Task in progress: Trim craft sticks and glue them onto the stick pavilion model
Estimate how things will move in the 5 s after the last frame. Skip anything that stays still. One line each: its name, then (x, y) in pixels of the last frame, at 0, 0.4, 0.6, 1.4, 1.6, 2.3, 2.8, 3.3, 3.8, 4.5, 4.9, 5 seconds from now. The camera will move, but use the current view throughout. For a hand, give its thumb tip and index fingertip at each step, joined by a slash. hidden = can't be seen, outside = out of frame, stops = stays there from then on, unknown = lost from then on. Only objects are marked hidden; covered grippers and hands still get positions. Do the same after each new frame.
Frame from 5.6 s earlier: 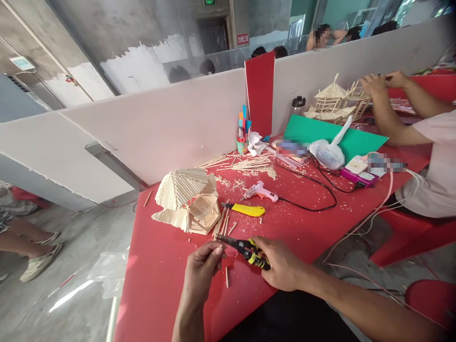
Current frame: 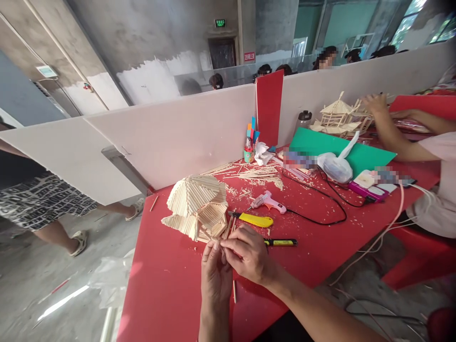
pink hot glue gun: (267, 200) (267, 200) (266, 201) (226, 209) (220, 209) (215, 209) (217, 211) (218, 213) (218, 210) (220, 210) (225, 213) (227, 213)
short trimmed craft sticks: (215, 237) (214, 236) (212, 235) (203, 230) (201, 230) (199, 231) (201, 230) (201, 230) (201, 229) stops
left hand: (217, 243)/(218, 244) (220, 239)/(219, 241) (222, 240)/(219, 240) (212, 234)/(211, 240) (210, 235)/(210, 241) (208, 235)/(209, 239) (208, 234)/(208, 240) stops
right hand: (225, 247)/(217, 246) (275, 208)/(273, 198) (275, 208)/(271, 199) (235, 212)/(239, 203) (234, 211)/(234, 201) (234, 211)/(229, 199) (237, 213)/(233, 206) (238, 214)/(233, 205) (237, 212)/(233, 207) (238, 212)/(233, 207) (242, 215)/(236, 209) (243, 216)/(237, 209)

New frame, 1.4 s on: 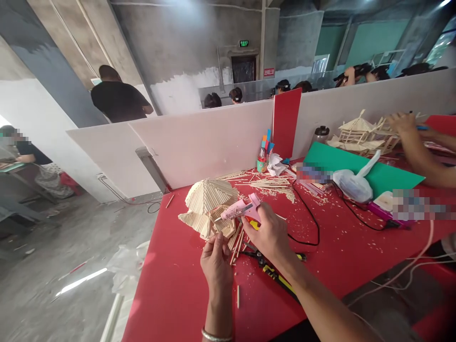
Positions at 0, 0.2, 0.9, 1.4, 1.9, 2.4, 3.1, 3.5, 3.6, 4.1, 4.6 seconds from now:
right hand: (246, 216)/(250, 207) (244, 215)/(246, 205) (245, 215)/(241, 203) (248, 216)/(244, 210) (249, 218)/(244, 208) (248, 216)/(244, 211) (248, 216)/(244, 210) (252, 220)/(247, 213) (253, 221)/(248, 213) (255, 222)/(249, 211) (248, 216)/(245, 215)

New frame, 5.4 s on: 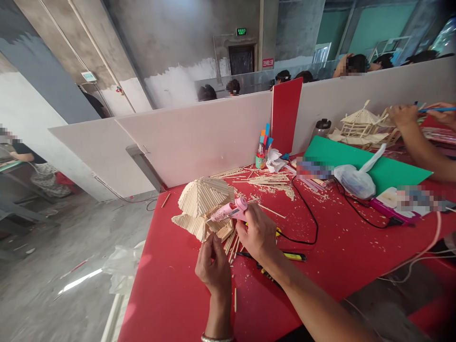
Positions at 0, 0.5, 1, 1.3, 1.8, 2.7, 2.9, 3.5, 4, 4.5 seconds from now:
pink hot glue gun: (230, 210) (237, 214) (238, 216) (241, 219) (241, 216) (234, 215) (234, 215) (237, 214) (239, 212) (236, 215)
left hand: (215, 239)/(217, 235) (216, 238)/(216, 233) (215, 238)/(215, 233) (214, 238)/(215, 234) (214, 238)/(216, 233) (215, 238)/(216, 233) (215, 238)/(216, 233) (215, 236)/(218, 235) (208, 239)/(214, 236) (204, 234)/(213, 235)
right hand: (244, 217)/(240, 213) (249, 221)/(246, 216) (251, 223)/(247, 217) (253, 226)/(249, 220) (252, 223)/(249, 214) (247, 221)/(243, 215) (247, 221)/(243, 218) (243, 220)/(245, 211) (234, 223)/(240, 221) (236, 223)/(236, 219)

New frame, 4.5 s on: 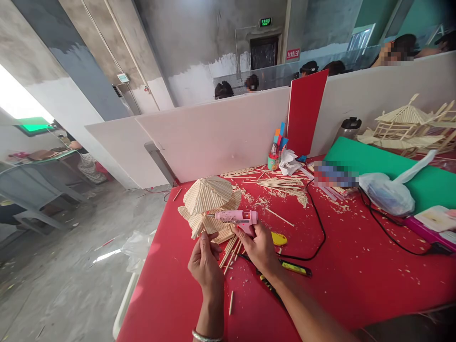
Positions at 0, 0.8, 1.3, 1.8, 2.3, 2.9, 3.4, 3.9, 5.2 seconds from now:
pink hot glue gun: (238, 218) (235, 219) (235, 223) (229, 224) stops

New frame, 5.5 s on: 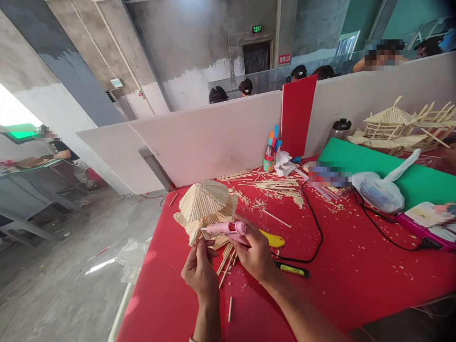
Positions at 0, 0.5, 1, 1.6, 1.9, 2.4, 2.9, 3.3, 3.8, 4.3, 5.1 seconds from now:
left hand: (202, 240)/(210, 242) (203, 242)/(210, 242) (209, 245)/(210, 242) stops
right hand: (233, 236)/(232, 220) (235, 235)/(234, 224) (235, 238)/(235, 227) (235, 239)/(235, 233) (234, 240)/(235, 235) (234, 240)/(233, 234) (234, 240)/(234, 234) (234, 240)/(234, 236) (233, 241)/(234, 236) (233, 240)/(233, 237) (234, 238)/(237, 233)

